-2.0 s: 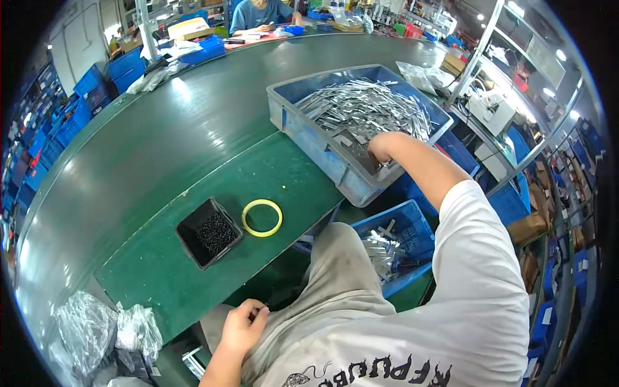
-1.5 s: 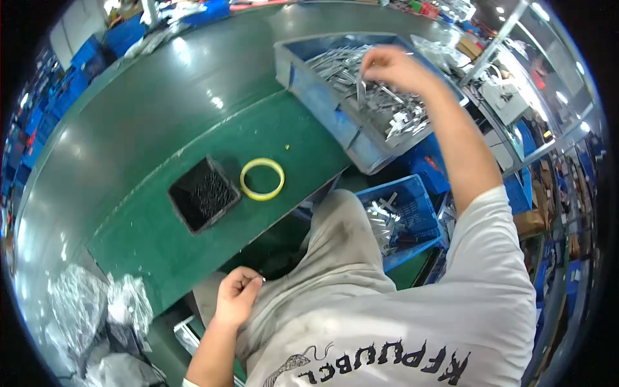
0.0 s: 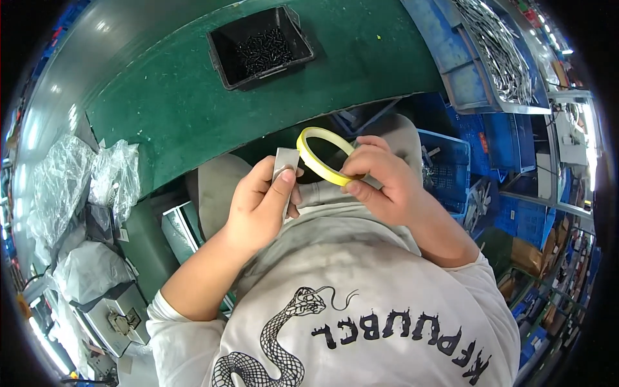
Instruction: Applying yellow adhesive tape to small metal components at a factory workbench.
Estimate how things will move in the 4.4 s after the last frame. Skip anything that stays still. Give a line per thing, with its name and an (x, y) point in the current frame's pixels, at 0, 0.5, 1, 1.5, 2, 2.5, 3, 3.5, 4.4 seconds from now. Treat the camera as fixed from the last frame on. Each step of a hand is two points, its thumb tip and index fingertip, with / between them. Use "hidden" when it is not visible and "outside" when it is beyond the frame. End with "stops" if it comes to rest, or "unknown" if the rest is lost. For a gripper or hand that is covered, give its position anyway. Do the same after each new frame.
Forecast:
yellow tape roll: (328, 156) (328, 158) (323, 160) (323, 161) (329, 163) (333, 161) (322, 157) (328, 164) (339, 178)
left hand: (288, 169)/(299, 174) (292, 176)/(300, 182) (293, 174)/(302, 178) (294, 168)/(300, 181) (290, 168)/(297, 172) (293, 169)/(296, 187) (291, 178)/(294, 191) (297, 174)/(294, 187) (299, 183)/(298, 195)
right hand: (346, 189)/(345, 178) (347, 188)/(346, 177) (343, 189)/(341, 178) (338, 191)/(336, 179) (332, 196)/(332, 187) (336, 187)/(336, 179) (322, 181)/(310, 163) (319, 180)/(321, 177) (318, 182)/(317, 178)

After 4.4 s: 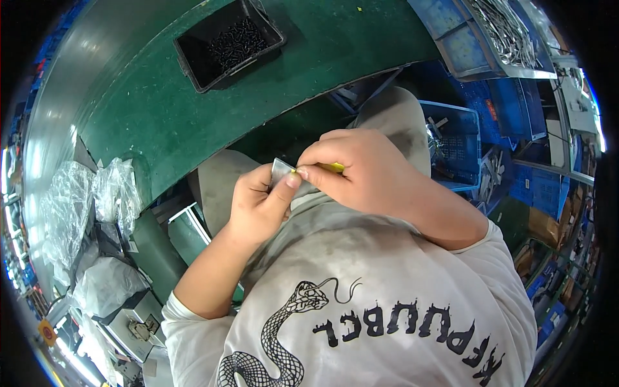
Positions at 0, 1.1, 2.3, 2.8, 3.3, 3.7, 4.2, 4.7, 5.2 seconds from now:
yellow tape roll: (331, 165) (318, 145) (320, 139) (308, 141) (301, 141) (318, 130) (317, 132) (316, 133) (302, 4)
flat silver metal strip: (280, 175) (285, 172) (277, 173) (269, 177) (268, 174) (264, 176) (264, 178) (266, 194) (254, 80)
left hand: (292, 175)/(294, 187) (286, 162)/(299, 163) (287, 162)/(287, 152) (286, 171)/(267, 146) (269, 163)/(268, 144) (258, 153)/(259, 129) (255, 156)/(259, 131) (263, 148)/(269, 148) (244, 13)/(242, 33)
right hand: (309, 173)/(309, 168) (325, 175)/(303, 157) (332, 165)/(300, 148) (318, 163)/(292, 146) (311, 166)/(280, 148) (325, 152)/(300, 133) (329, 156)/(298, 134) (327, 157)/(295, 141) (312, 17)/(278, 12)

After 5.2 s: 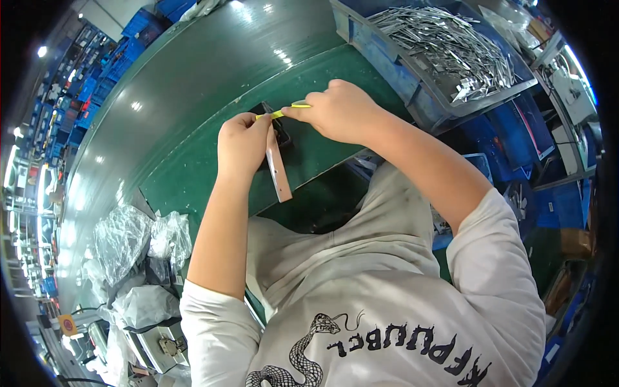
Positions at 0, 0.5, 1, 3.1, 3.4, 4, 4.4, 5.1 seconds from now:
yellow tape roll: (303, 104) (299, 108) (321, 109) (328, 118) stops
flat silver metal strip: (277, 164) (277, 155) (273, 151) hidden hidden hidden hidden hidden
flat silver metal strip: hidden hidden hidden hidden hidden (398, 55) (400, 58) (424, 65)
left hand: (265, 116)/(266, 130) (270, 111)/(271, 119) (263, 106)/(267, 117) (304, 228)/(297, 222) (302, 225)/(296, 219) (302, 223)/(295, 215) (306, 229)/(300, 222) (309, 228)/(302, 221)
right hand: (311, 115)/(288, 113) (303, 118)/(284, 113) (312, 128)/(298, 122) (428, 55)/(428, 56) (409, 77)/(416, 86) (404, 75)/(406, 75) (404, 77)/(403, 69) (419, 43)/(422, 43)

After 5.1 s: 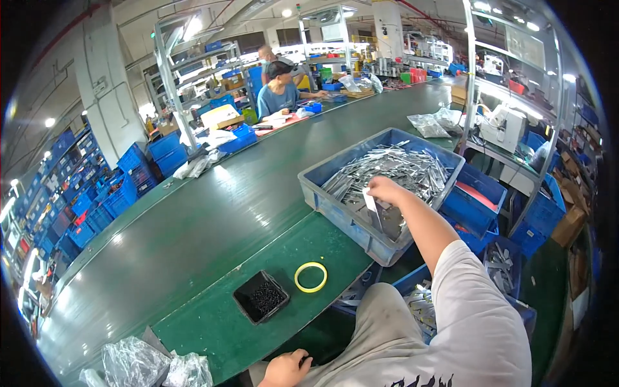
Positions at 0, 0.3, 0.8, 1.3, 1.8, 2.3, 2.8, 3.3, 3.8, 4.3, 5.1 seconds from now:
yellow tape roll: (310, 277) (310, 277) (310, 277) (310, 277) (310, 277) (325, 291) (308, 338) (310, 344) (310, 355) (311, 356) (319, 361)
flat silver metal strip: (372, 209) (370, 169) (312, 332) (296, 322) (266, 348) (301, 369) (286, 361) (283, 365) (276, 360) (278, 359) (289, 357)
left hand: (313, 361)/(306, 358) (314, 365)/(308, 362) (285, 342)/(303, 343) (286, 350)/(286, 338) (248, 344)/(247, 343) (293, 349)/(299, 348) (304, 358)/(292, 350) (299, 362)/(288, 353) (289, 362)/(288, 345) (291, 363)/(289, 351) (299, 362)/(298, 356)
right hand: (365, 193)/(367, 191) (386, 151)/(390, 149) (311, 303)/(311, 300) (319, 299)/(322, 297) (309, 314)/(309, 303) (324, 304)/(326, 301) (320, 355)/(319, 348) (323, 364)/(318, 359) (325, 374)/(322, 369) (326, 375)/(320, 370) (334, 378)/(331, 375)

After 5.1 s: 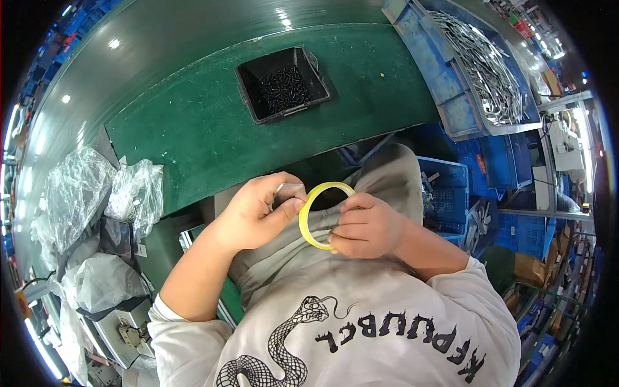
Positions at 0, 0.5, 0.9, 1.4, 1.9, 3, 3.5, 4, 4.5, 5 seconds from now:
yellow tape roll: (329, 215) (328, 194) (325, 197) (343, 201) (342, 202) (337, 179) (342, 177) stops
flat silver metal strip: (288, 193) (308, 204) (300, 193) (304, 197) (305, 202) (283, 200) (283, 198) (281, 209) (281, 212) (285, 200)
left hand: (299, 205)/(302, 195) (314, 212)/(315, 205) (311, 203)/(312, 198) (303, 196)/(310, 198) (310, 202)/(316, 205) (295, 186)/(290, 176) (290, 182)/(293, 180) (289, 179)/(294, 179) (295, 184)/(294, 187) (293, 179)/(288, 182)
right hand: (333, 246)/(334, 242) (337, 207)/(327, 182) (331, 205)/(328, 202) (325, 203)/(328, 202) (324, 203)/(327, 205) (342, 201)/(329, 186) stops

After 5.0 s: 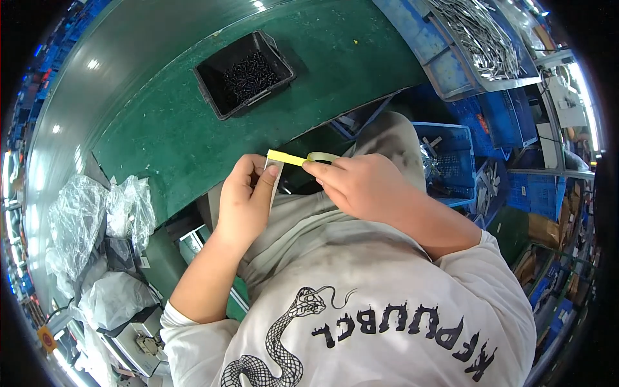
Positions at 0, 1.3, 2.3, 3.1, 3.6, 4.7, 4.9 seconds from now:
yellow tape roll: (326, 160) (329, 151) (333, 150) (280, 50) (320, 68) (317, 72) (317, 72)
flat silver metal strip: (271, 190) (264, 188) (271, 203) (272, 100) (245, 158) hidden hidden
left hand: (275, 168)/(272, 171) (261, 166)/(263, 160) (278, 164)/(280, 170) (262, 43)/(258, 58) (211, 89)/(228, 98) (271, 196)/(268, 177) (274, 187)/(272, 182)
right hand: (328, 184)/(312, 166) (332, 176)/(311, 159) (337, 172)/(312, 160) (309, 59)/(294, 53) (339, 112)/(322, 93) (480, 147)/(491, 132) (497, 62)/(501, 58)

